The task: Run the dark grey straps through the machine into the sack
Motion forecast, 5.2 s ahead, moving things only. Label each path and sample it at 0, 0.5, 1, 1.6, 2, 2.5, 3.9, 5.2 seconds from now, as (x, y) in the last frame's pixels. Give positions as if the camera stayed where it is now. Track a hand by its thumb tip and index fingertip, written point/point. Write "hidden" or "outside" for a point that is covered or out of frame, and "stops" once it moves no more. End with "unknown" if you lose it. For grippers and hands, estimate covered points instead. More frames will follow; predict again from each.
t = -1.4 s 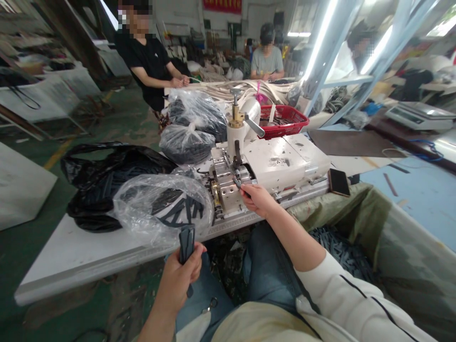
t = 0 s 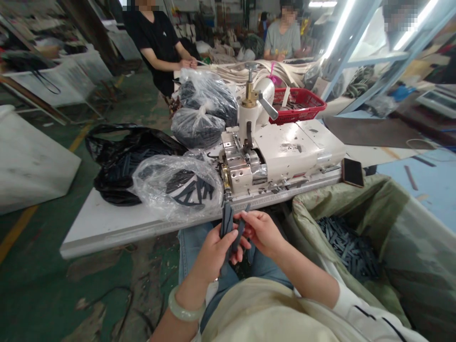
bunch of dark grey straps: (227, 221) (227, 223) (228, 227) (231, 223) (220, 223) (217, 218) (218, 228) (219, 227)
dark grey strap: (239, 231) (247, 218) (247, 217) (247, 192) (247, 164) (316, 179) hidden hidden
dark grey strap: hidden hidden hidden hidden hidden hidden (241, 224) (245, 164)
left hand: (239, 230)/(240, 229) (240, 232)/(237, 236) (242, 235)/(239, 237) (243, 231)/(244, 233) (232, 227)/(233, 231) (226, 223)/(232, 222) (232, 234)/(230, 233) (231, 229)/(230, 238)
right hand: (241, 213)/(235, 221) (251, 210)/(246, 213) (243, 212)/(249, 222) (247, 193)/(246, 203) (247, 164)/(251, 173) (313, 185)/(305, 193) (250, 216)/(247, 213) (247, 166)/(249, 177)

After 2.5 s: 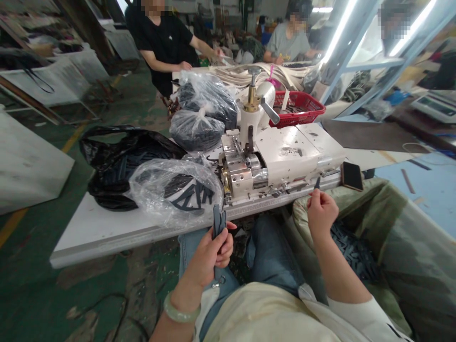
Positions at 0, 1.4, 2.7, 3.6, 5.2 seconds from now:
bunch of dark grey straps: (219, 225) (219, 235) (221, 234) (230, 224) (207, 224)
dark grey strap: hidden (243, 231) (247, 168) hidden hidden
left hand: (228, 229)/(234, 228) (234, 242)/(232, 240) (233, 237)/(232, 245) (234, 226)/(240, 235) (220, 230)/(220, 231)
right hand: (315, 190)/(307, 197) (253, 223)/(249, 219) (249, 171)/(250, 182) (334, 210)/(335, 208) (240, 240)/(234, 232)

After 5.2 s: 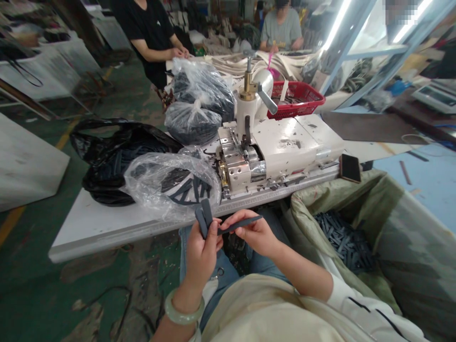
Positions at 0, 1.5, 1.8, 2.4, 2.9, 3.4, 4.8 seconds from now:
bunch of dark grey straps: (204, 218) (201, 216) (212, 218) (212, 232) (205, 224) (196, 218) (206, 212)
dark grey strap: (242, 223) (260, 156) (369, 207) hidden hidden hidden hidden
left hand: (217, 223)/(217, 224) (215, 221)/(216, 230) (223, 225)/(226, 235) (231, 234)/(236, 243) (226, 230)/(224, 233) (216, 223)/(212, 227) (213, 216)/(215, 219)
right hand: (237, 232)/(231, 225) (262, 156)/(263, 168) (356, 204)/(360, 204) (253, 207)/(254, 220) (266, 222)/(258, 216) (265, 224)/(247, 207) unknown

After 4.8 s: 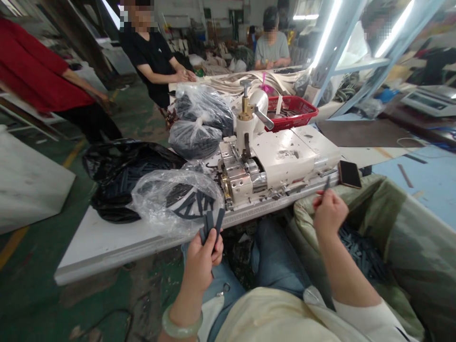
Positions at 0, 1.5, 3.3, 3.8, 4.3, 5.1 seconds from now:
bunch of dark grey straps: (212, 226) (220, 237) (214, 233) (234, 251) (226, 249) (200, 236)
dark grey strap: hidden hidden hidden (247, 239) (255, 237) (251, 189)
left hand: (218, 229)/(220, 232) (230, 236)/(235, 245) (226, 232)/(230, 239) (246, 247)/(254, 251) (242, 247)/(243, 254) (218, 233)/(221, 236)

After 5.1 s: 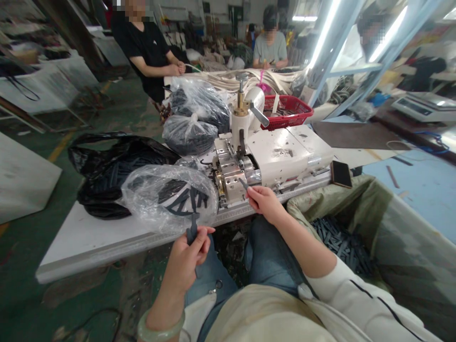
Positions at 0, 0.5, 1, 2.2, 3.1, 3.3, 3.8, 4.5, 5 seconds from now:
bunch of dark grey straps: (192, 233) (192, 234) (214, 240) hidden hidden hidden hidden hidden hidden
dark grey strap: (245, 186) (245, 171) hidden hidden hidden hidden hidden hidden hidden
dark grey strap: hidden hidden hidden (220, 261) (219, 250) (228, 249) (228, 249) (229, 249) (233, 249)
left hand: (210, 229)/(214, 232) (207, 230)/(211, 234) (222, 228)/(229, 232) (233, 236)/(236, 245) (206, 221)/(232, 224) (208, 219)/(237, 220) (220, 228)/(227, 230) stops
right hand: (245, 191)/(246, 202) (248, 170)/(250, 179) (327, 218)/(334, 216) (242, 185)/(242, 195) (328, 224)/(332, 226) (274, 235)/(272, 240) (235, 256)/(230, 273) (235, 254)/(231, 258) (235, 245)/(226, 257)

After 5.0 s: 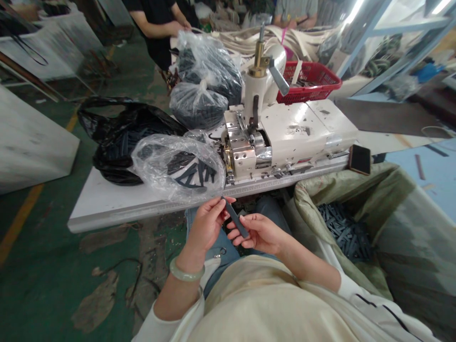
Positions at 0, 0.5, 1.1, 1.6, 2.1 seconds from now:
dark grey strap: (237, 220) (240, 218) (251, 147) (289, 153) (331, 222)
left hand: (227, 202)/(232, 201) (230, 201)/(235, 202) (217, 198)/(222, 196) (213, 198)/(217, 196) (224, 230)/(224, 230)
right hand: (239, 217)/(230, 227) (242, 216)/(232, 224) (251, 147)/(252, 158) (293, 154)/(287, 162) (325, 213)/(325, 204)

